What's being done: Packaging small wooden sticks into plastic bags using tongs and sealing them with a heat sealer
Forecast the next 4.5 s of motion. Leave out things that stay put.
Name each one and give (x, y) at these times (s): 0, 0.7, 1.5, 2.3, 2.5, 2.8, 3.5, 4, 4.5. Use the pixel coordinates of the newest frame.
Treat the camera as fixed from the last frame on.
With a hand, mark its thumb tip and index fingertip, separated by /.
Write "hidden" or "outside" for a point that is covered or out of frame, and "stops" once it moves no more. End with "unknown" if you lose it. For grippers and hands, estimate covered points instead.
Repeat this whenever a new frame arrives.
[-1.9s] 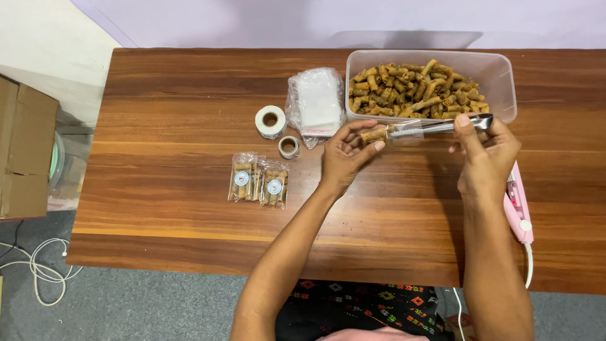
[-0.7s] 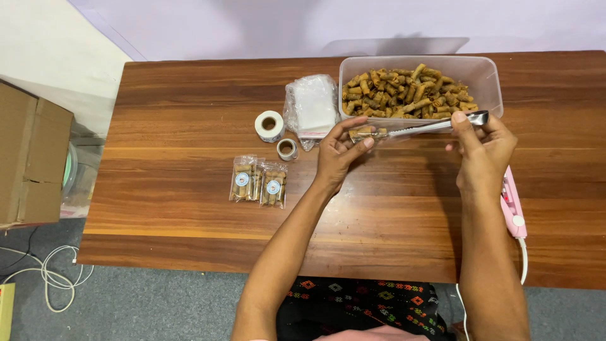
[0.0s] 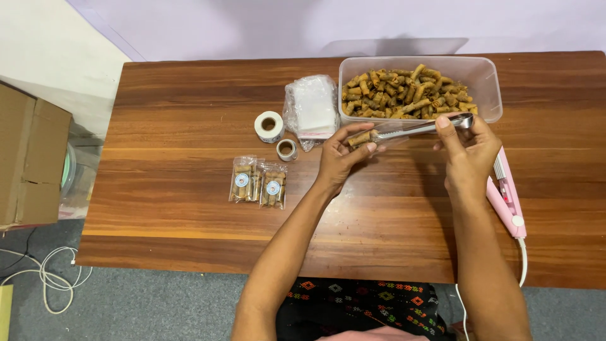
metal tongs: (424, 129) (427, 125) (448, 113) (446, 96) (451, 96) (432, 101) (439, 100) (457, 99) (487, 99)
small clear plastic bag with sticks: (370, 137) (366, 134) (352, 129) (353, 130) (352, 129) (352, 130) (352, 128) (351, 127) (357, 131)
left hand: (375, 148)/(371, 128) (370, 142)/(367, 125) (358, 133)/(353, 118) (357, 132)/(350, 117) (357, 132)/(350, 117) (355, 133)/(350, 119) (354, 132)/(348, 117) (355, 131)/(348, 118) (359, 135)/(355, 122)
right hand: (439, 117)/(444, 119) (443, 116)/(449, 113) (446, 118)/(458, 109) (452, 101)/(468, 95) (456, 101)/(473, 96) (435, 104)/(451, 95) (454, 96)/(462, 94) (473, 96)/(480, 96) (502, 95)/(511, 98)

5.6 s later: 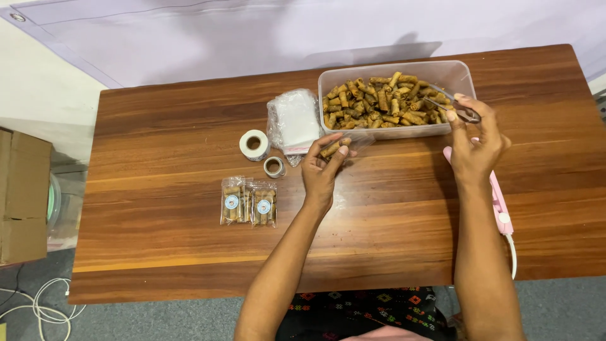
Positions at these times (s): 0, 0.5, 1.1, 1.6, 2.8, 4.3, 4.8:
metal tongs: (450, 104) (463, 98) (441, 116) (421, 128) (414, 137) (410, 138) (403, 140)
small clear plastic bag with sticks: (343, 146) (339, 145) (344, 144) (347, 144) (359, 154) (356, 156) (354, 169)
short golden-brown stick: hidden (417, 89) (390, 123) (373, 136) (368, 154) (363, 161) hidden
left hand: (346, 149)/(339, 136) (343, 148)/(336, 135) (345, 150)/(338, 132) (348, 151)/(345, 131) (359, 157)/(360, 142) (359, 156)/(356, 137) (357, 155)/(353, 144)
right hand: (453, 111)/(463, 100) (480, 96)/(485, 95) (466, 106)/(464, 113) (438, 116)/(443, 121) (428, 124)/(433, 125) (422, 123)/(427, 127) (415, 126)/(421, 130)

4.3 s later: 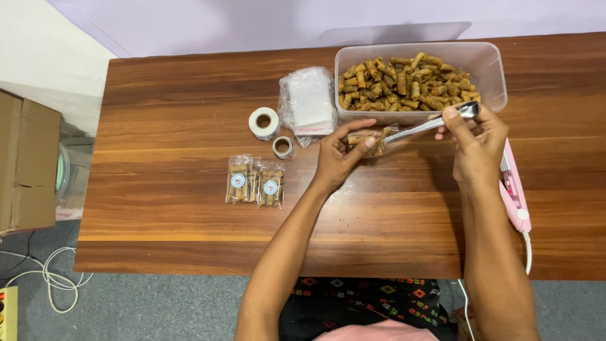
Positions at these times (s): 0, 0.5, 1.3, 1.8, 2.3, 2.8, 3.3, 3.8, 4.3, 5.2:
metal tongs: (431, 125) (423, 127) (492, 98) (480, 95) (422, 97) (454, 97) (468, 110) (457, 117) (455, 123) (450, 125)
small clear plastic bag with sticks: (372, 141) (368, 155) (364, 141) (365, 146) (368, 141) (363, 136) (363, 136) (367, 140) (372, 146) (377, 149)
short golden-brown stick: hidden hidden hidden hidden hidden (400, 84) (403, 112) (396, 127) (392, 138) (394, 147)
left hand: (375, 141)/(373, 121) (373, 140)/(369, 128) (359, 124)/(358, 123) (374, 140)/(365, 127) (381, 152)/(371, 123) (372, 147)/(361, 124) (375, 149)/(364, 121) (377, 151)/(370, 125) (377, 155)/(376, 128) (379, 154)/(364, 118)
right hand: (446, 109)/(451, 114) (439, 111)/(444, 117) (522, 90)/(519, 102) (502, 90)/(503, 93) (408, 101)/(422, 92) (476, 93)/(480, 96) (495, 102)/(497, 106) (478, 103)/(483, 108) (472, 107)/(479, 113) (468, 111)/(476, 113)

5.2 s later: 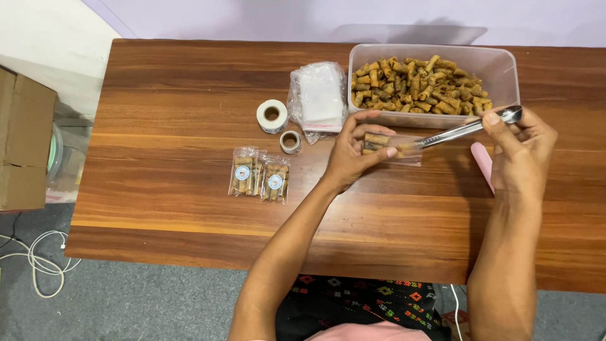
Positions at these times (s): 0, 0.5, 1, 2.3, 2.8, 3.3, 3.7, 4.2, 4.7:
metal tongs: (467, 129) (452, 127) (453, 128) (455, 128) (446, 125) (458, 121) (455, 125) (451, 123) (446, 126)
small clear plastic bag with sticks: (391, 148) (385, 144) (386, 141) (389, 142) (388, 140) (386, 137) stops
short golden-brown stick: (407, 148) (394, 149) (396, 141) (396, 144) (394, 143) (396, 140) hidden hidden hidden
left hand: (394, 153)/(380, 115) (388, 146)/(371, 114) (388, 145)/(364, 104) (388, 155)/(381, 121) (387, 146)/(377, 121) (384, 145)/(375, 120) (380, 143)/(369, 120) (380, 142)/(364, 118) (382, 145)/(362, 117)
right hand: (487, 115)/(495, 118) (472, 119)/(476, 113) (470, 115)/(475, 113) (476, 115)/(481, 111) (469, 114)/(474, 109) (486, 111)/(490, 110) (476, 113)/(482, 114) (475, 111)/(480, 113) (467, 112)/(472, 118)

